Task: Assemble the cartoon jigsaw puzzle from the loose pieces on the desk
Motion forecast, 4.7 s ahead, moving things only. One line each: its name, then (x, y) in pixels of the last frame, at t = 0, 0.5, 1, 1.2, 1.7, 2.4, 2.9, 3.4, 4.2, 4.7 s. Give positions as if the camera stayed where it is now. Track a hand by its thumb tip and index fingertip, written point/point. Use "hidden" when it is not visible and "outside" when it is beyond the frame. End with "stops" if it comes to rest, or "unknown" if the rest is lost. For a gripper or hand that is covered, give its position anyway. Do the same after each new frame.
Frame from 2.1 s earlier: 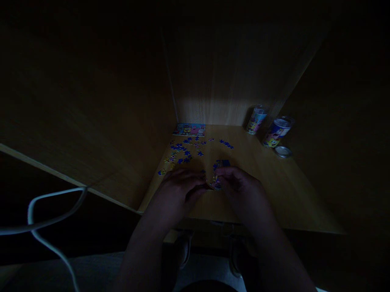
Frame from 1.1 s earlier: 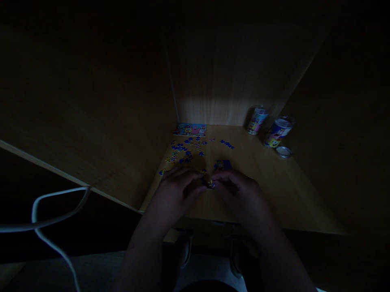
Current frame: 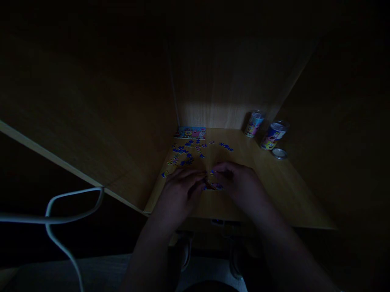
left hand: (202, 184)/(207, 181) (208, 191)/(212, 184) (208, 191)/(212, 184) (207, 191)/(213, 184) (202, 183)/(206, 180) (208, 189)/(210, 175) (209, 188)/(209, 172) (208, 189)/(212, 175) (163, 187)/(173, 175) (190, 176)/(180, 162)
right hand: (217, 175)/(212, 174) (213, 173)/(206, 175) (214, 174)/(207, 177) (213, 174)/(207, 177) (240, 165)/(237, 166) (233, 183)/(227, 176) (231, 184)/(226, 178) (228, 189)/(222, 172) (231, 184)/(230, 172) (231, 184)/(229, 175)

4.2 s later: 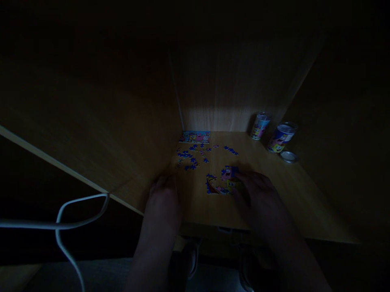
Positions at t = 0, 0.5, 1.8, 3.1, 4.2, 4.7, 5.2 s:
left hand: (167, 191)/(177, 179) (194, 180)/(184, 166) (202, 181)/(191, 162) (208, 185)/(199, 166) (229, 202)/(232, 203) (208, 186)/(216, 179) (219, 190)/(219, 180)
right hand: (236, 189)/(234, 176) (236, 189)/(233, 180) (236, 188)/(233, 179) (236, 189)/(233, 181) (237, 191)/(231, 181) (235, 191)/(230, 176) (231, 194)/(226, 178)

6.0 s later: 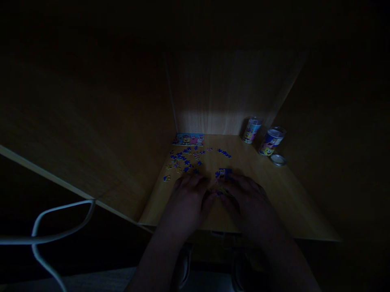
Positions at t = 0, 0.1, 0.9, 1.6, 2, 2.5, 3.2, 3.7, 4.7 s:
blue puzzle piece: (196, 171) (196, 171) (196, 171) (196, 171) (196, 171) (196, 175) (196, 180) (199, 181) hidden
left hand: (213, 195)/(213, 183) (213, 194)/(212, 183) (176, 188)/(180, 171) (196, 185)/(197, 172) (181, 188)/(189, 170) (195, 182)/(192, 180) (193, 183)/(195, 181) (195, 180)/(200, 180) (191, 183)/(194, 180)
right hand: (225, 196)/(220, 182) (225, 197)/(220, 182) (228, 192)/(227, 179) stops

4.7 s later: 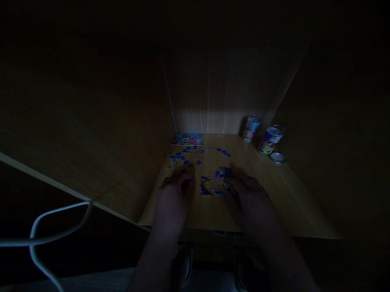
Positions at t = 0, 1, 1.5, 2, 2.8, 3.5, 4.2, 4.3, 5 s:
left hand: (189, 182)/(193, 180) (195, 187)/(187, 171) (197, 182)/(185, 168) (196, 182)/(185, 168) (218, 201)/(219, 204) (221, 208)/(222, 214) (220, 206)/(223, 211) stops
right hand: (228, 192)/(225, 181) (227, 192)/(224, 182) (227, 192)/(224, 181) (226, 191)/(224, 181) (214, 141)/(211, 142) (215, 149)/(208, 150) (229, 145)/(225, 147) (230, 147)/(225, 150) (227, 148)/(226, 153)

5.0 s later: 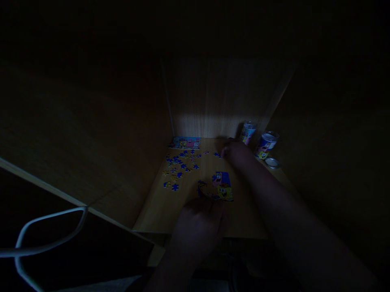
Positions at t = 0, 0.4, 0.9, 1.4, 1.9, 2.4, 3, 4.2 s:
pink and blue puzzle piece: (207, 152) (207, 152) (207, 157) (207, 160) (207, 161) (206, 161) (209, 161) (213, 165)
left hand: (217, 211)/(220, 215) (218, 210)/(221, 216) (216, 211)/(220, 217) (217, 211)/(219, 217) (217, 211)/(220, 216) (220, 213)/(222, 219) (226, 224)/(227, 226) (220, 226)/(220, 235)
right hand: (224, 153)/(223, 158) (223, 154)/(216, 155) (215, 155)/(208, 157) (209, 159)/(209, 164) (208, 162)/(209, 162) (208, 162)/(207, 162) (209, 162)/(210, 164) (212, 167)/(209, 166)

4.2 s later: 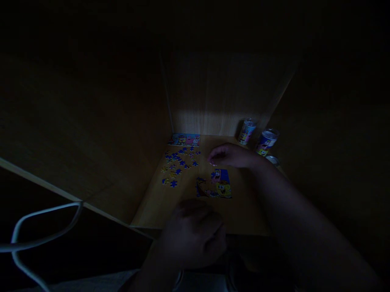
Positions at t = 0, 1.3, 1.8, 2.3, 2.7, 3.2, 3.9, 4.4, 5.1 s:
pink and blue puzzle piece: (212, 162) (206, 182) (209, 183) (212, 182) stops
left hand: (218, 222)/(217, 231) (207, 200)/(212, 193) (202, 194)/(206, 187) (209, 204)/(214, 200) stops
right hand: (210, 164)/(208, 163) (208, 183)/(207, 180) (206, 182)/(206, 182) (212, 183)/(211, 182) (214, 190)/(213, 186) (213, 190)/(213, 186) (213, 183)/(214, 184) (214, 190)/(214, 185) (213, 191)/(216, 183)

